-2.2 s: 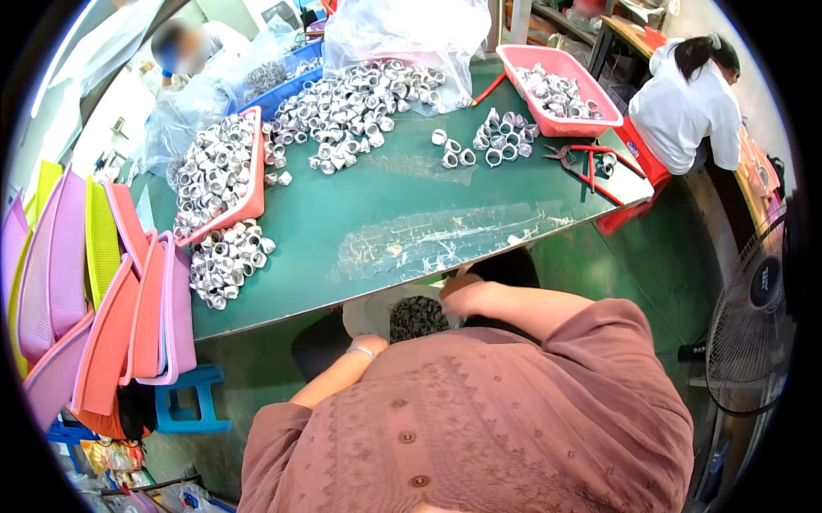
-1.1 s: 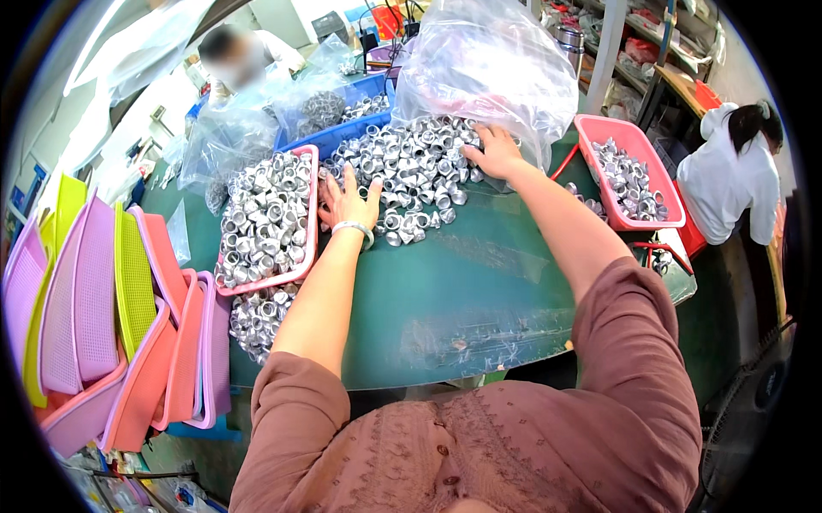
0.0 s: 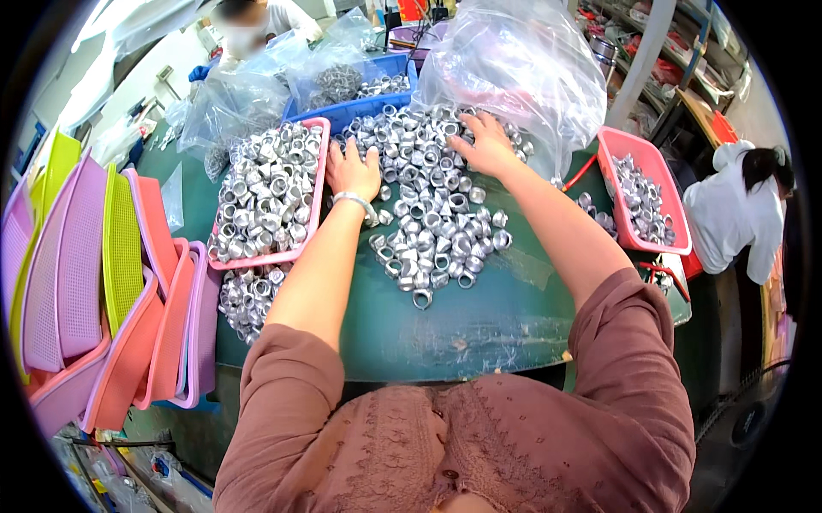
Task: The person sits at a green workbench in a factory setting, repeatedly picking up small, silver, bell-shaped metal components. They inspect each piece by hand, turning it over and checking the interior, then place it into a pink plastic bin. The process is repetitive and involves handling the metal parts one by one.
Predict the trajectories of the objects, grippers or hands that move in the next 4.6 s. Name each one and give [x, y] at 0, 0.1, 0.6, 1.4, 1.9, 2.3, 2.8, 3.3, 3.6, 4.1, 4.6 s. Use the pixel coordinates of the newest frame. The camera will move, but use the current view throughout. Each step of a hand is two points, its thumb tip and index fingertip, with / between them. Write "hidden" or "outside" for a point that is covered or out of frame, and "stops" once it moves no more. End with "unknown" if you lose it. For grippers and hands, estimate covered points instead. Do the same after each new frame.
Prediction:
pile of silver metal rings: [426, 192] [432, 193] [429, 206] [423, 229] [429, 223] stops
handful of silver metal rings: hidden hidden hidden hidden [418, 320] [396, 317] [397, 321] [405, 343] [396, 332] [393, 329] [396, 341]
left hand: [374, 151]/[349, 139] [381, 140]/[351, 129] [386, 154]/[379, 148] [381, 239]/[380, 212] [420, 327]/[408, 316] [386, 320]/[380, 318] [400, 332]/[390, 315] [410, 349]/[411, 321] [407, 328]/[395, 305] [402, 336]/[395, 322] [406, 340]/[403, 324]
right hand: [448, 144]/[460, 119] [441, 135]/[451, 112] [414, 175]/[417, 155] [461, 238]/[450, 216] [449, 325]/[444, 317] [444, 329]/[446, 305] [438, 330]/[439, 310] [433, 322]/[429, 307] [420, 317]/[425, 309] [427, 332]/[422, 322] [419, 312]/[412, 298]

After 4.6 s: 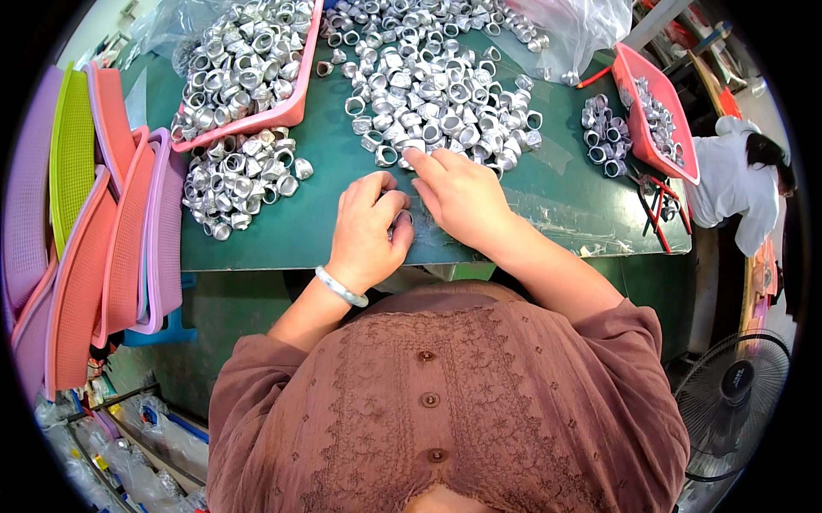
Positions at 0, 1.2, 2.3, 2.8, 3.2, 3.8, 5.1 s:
silver metal ring: hidden hidden [503, 155] [564, 137] stops
handful of silver metal rings: [396, 221] [393, 219] hidden [412, 208] [400, 201] [359, 237] hidden
left hand: [408, 219]/[406, 199] [381, 178]/[378, 163] [452, 196]/[466, 168] [419, 229]/[419, 203] [402, 222]/[401, 202] [371, 255]/[368, 247] [419, 308]/[413, 294]
right hand: [425, 186]/[418, 168] [435, 180]/[436, 174] [516, 153]/[510, 138] [512, 171]/[513, 155] [472, 193]/[478, 177] [464, 286]/[463, 278] [472, 206]/[474, 196]

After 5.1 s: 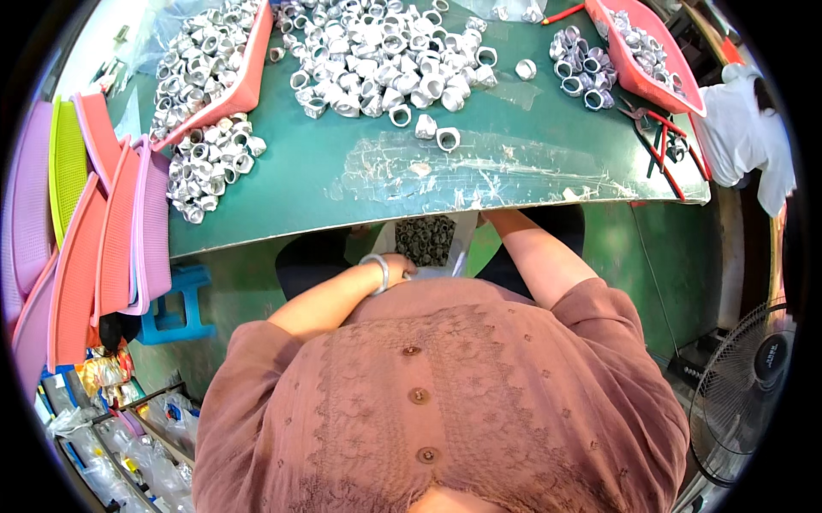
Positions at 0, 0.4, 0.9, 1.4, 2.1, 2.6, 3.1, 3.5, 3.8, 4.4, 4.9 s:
handful of silver metal rings: hidden hidden hidden [413, 139] [385, 165] [376, 161] [387, 162] [387, 160] [402, 162] stops
left hand: [414, 284]/[411, 270] [370, 270]/[366, 270] [417, 214]/[424, 197] [416, 150]/[414, 127] [387, 172]/[382, 151] [358, 170]/[385, 128] [394, 170]/[393, 145] [398, 170]/[393, 134] [406, 177]/[401, 146] [403, 173]/[397, 125] [410, 176]/[397, 121]
right hand: [464, 174]/[466, 163] [477, 169]/[481, 157] [459, 197]/[442, 185] [460, 128]/[455, 120] [421, 125]/[414, 111] [401, 143]/[404, 139] [414, 122]/[406, 111] [431, 157]/[415, 147] [432, 114]/[426, 99] [421, 152]/[416, 118] [441, 115]/[430, 94]

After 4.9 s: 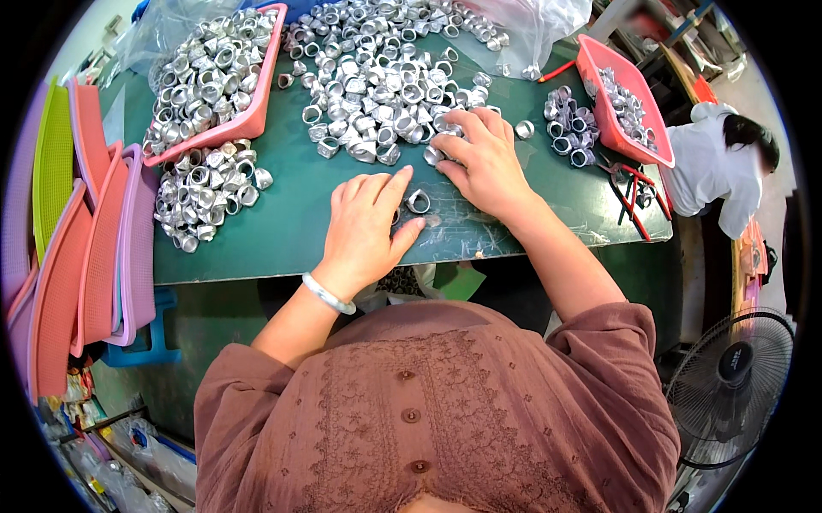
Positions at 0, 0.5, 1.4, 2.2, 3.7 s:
left hand: [416, 224]/[409, 171] [426, 217]/[418, 171] [419, 217]/[416, 176] [415, 215]/[416, 188] [430, 216]/[422, 160]
right hand: [445, 166]/[438, 146] [444, 189]/[434, 174] [427, 186]/[428, 187] [454, 170]/[453, 171] [465, 169]/[471, 153]

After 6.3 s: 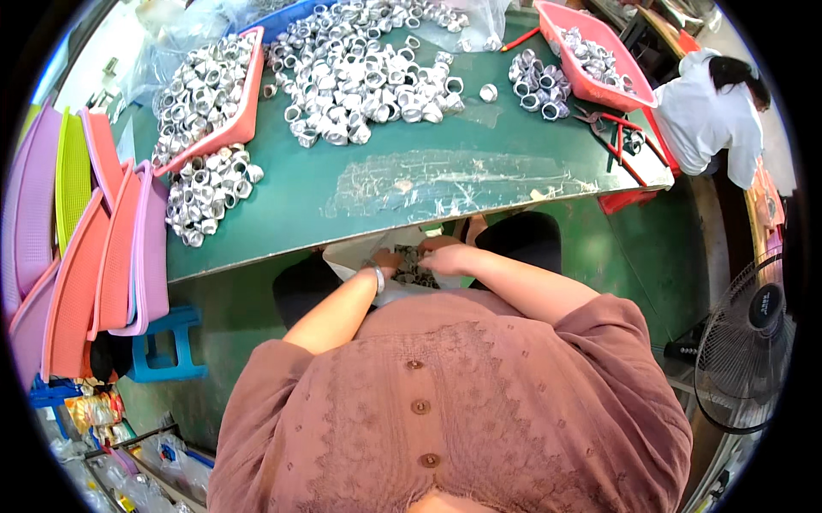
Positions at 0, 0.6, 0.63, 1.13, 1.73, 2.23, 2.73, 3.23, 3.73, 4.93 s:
silver metal ring: hidden hidden hidden hidden [371, 178] [372, 191] [373, 190] [372, 191] [380, 195] [381, 183]
left hand: [384, 283]/[390, 258] [399, 244]/[406, 229] [385, 212]/[388, 192] [365, 185]/[357, 138] [370, 198]/[364, 187] [378, 204]/[362, 178] [375, 205]/[367, 177] [374, 210]/[368, 178] [379, 210]/[373, 183] [381, 198]/[374, 180]
right hand: [415, 265]/[417, 252] [432, 129]/[441, 82] [426, 130]/[436, 84] [425, 155]/[410, 117] [433, 181]/[426, 157] [428, 181]/[427, 159] [427, 180]/[433, 169] [429, 178]/[425, 153] [429, 179]/[428, 156] [427, 148]/[416, 127]

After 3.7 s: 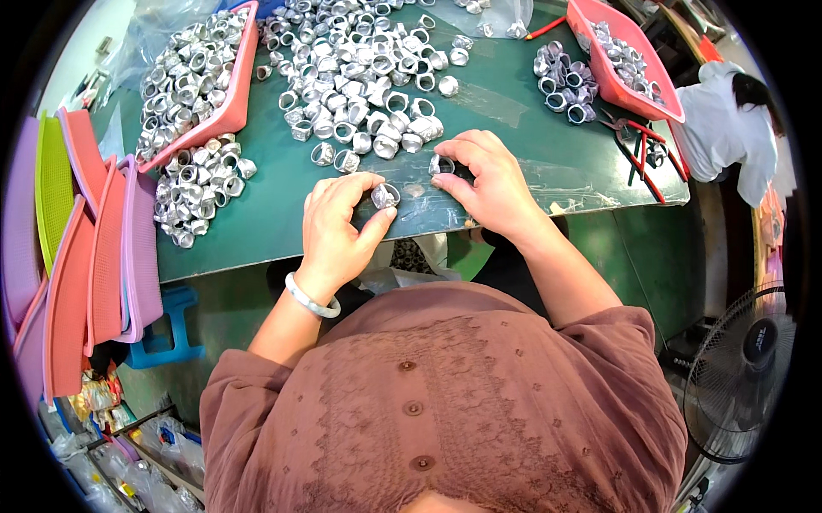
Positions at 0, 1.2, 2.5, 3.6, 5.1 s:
silver metal ring: hidden [431, 129] [435, 139] [392, 161] [378, 151]
left hand: [384, 213]/[377, 183] [386, 200]/[379, 180] [382, 168]/[402, 161] [396, 176]/[403, 142] [362, 164]/[385, 141]
right hand: [440, 180]/[440, 155] [438, 143]/[428, 119] [454, 133]/[422, 130] [436, 133]/[410, 156] [425, 155]/[413, 155]

